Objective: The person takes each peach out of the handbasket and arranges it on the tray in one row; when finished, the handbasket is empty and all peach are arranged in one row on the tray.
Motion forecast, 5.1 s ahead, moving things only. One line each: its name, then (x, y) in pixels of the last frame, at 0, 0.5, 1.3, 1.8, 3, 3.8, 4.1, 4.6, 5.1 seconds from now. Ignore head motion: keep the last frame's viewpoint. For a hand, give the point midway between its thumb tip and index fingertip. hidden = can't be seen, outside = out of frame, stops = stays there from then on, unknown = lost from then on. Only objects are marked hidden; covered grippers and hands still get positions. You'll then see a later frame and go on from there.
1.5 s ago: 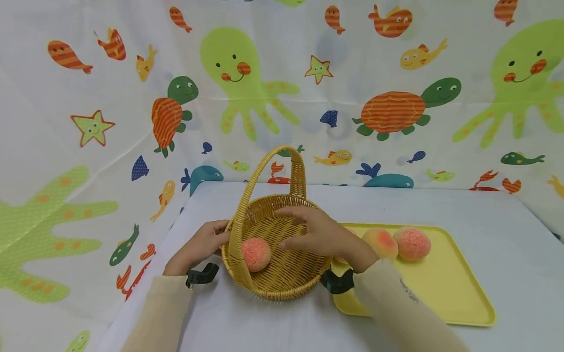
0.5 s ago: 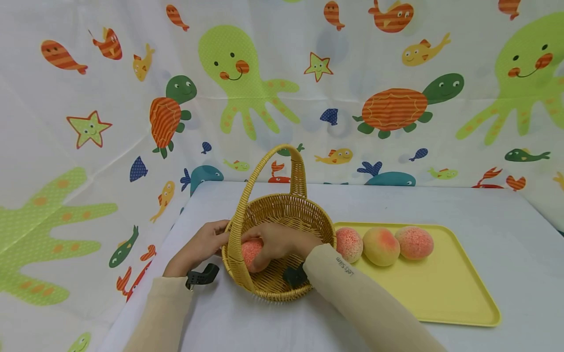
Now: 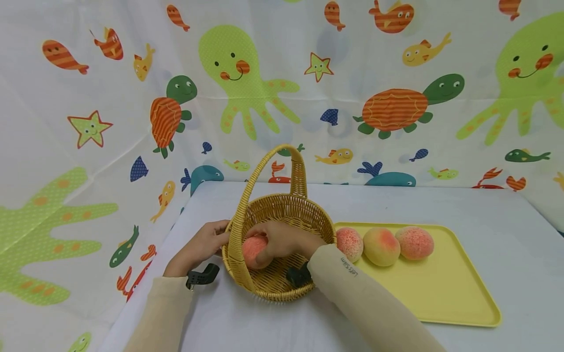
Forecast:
pink speckled peach: (256, 251) (258, 251) (269, 253) (273, 253) (309, 231) (353, 224) (371, 224) (396, 224) (417, 224)
right hand: (244, 254) (247, 252) (258, 251) (262, 252) (299, 226) (346, 218) (364, 216) (391, 214) (413, 214)

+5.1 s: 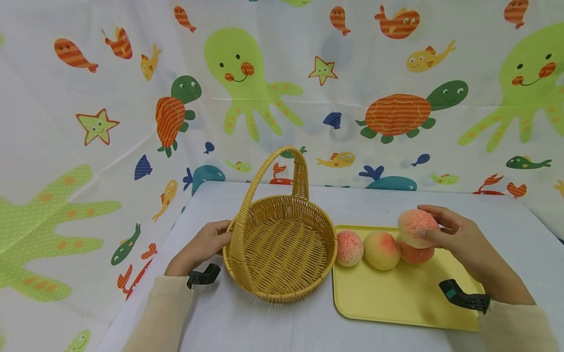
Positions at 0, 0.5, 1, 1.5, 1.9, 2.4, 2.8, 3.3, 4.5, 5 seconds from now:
pink speckled peach: (418, 229) (438, 229) (451, 235) (451, 241) (450, 244) stops
right hand: (414, 219) (435, 218) (446, 224) (445, 231) (448, 233) (448, 234) (449, 236) (446, 239) stops

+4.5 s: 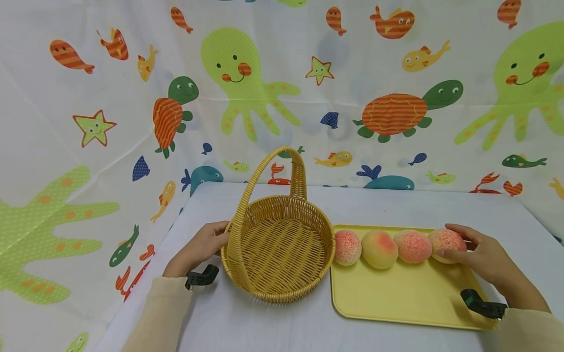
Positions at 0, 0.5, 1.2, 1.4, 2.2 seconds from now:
left hand: (232, 234) (232, 234) (232, 218) (228, 209) (224, 187)
right hand: (440, 238) (441, 236) (453, 228) (456, 222) (470, 211)

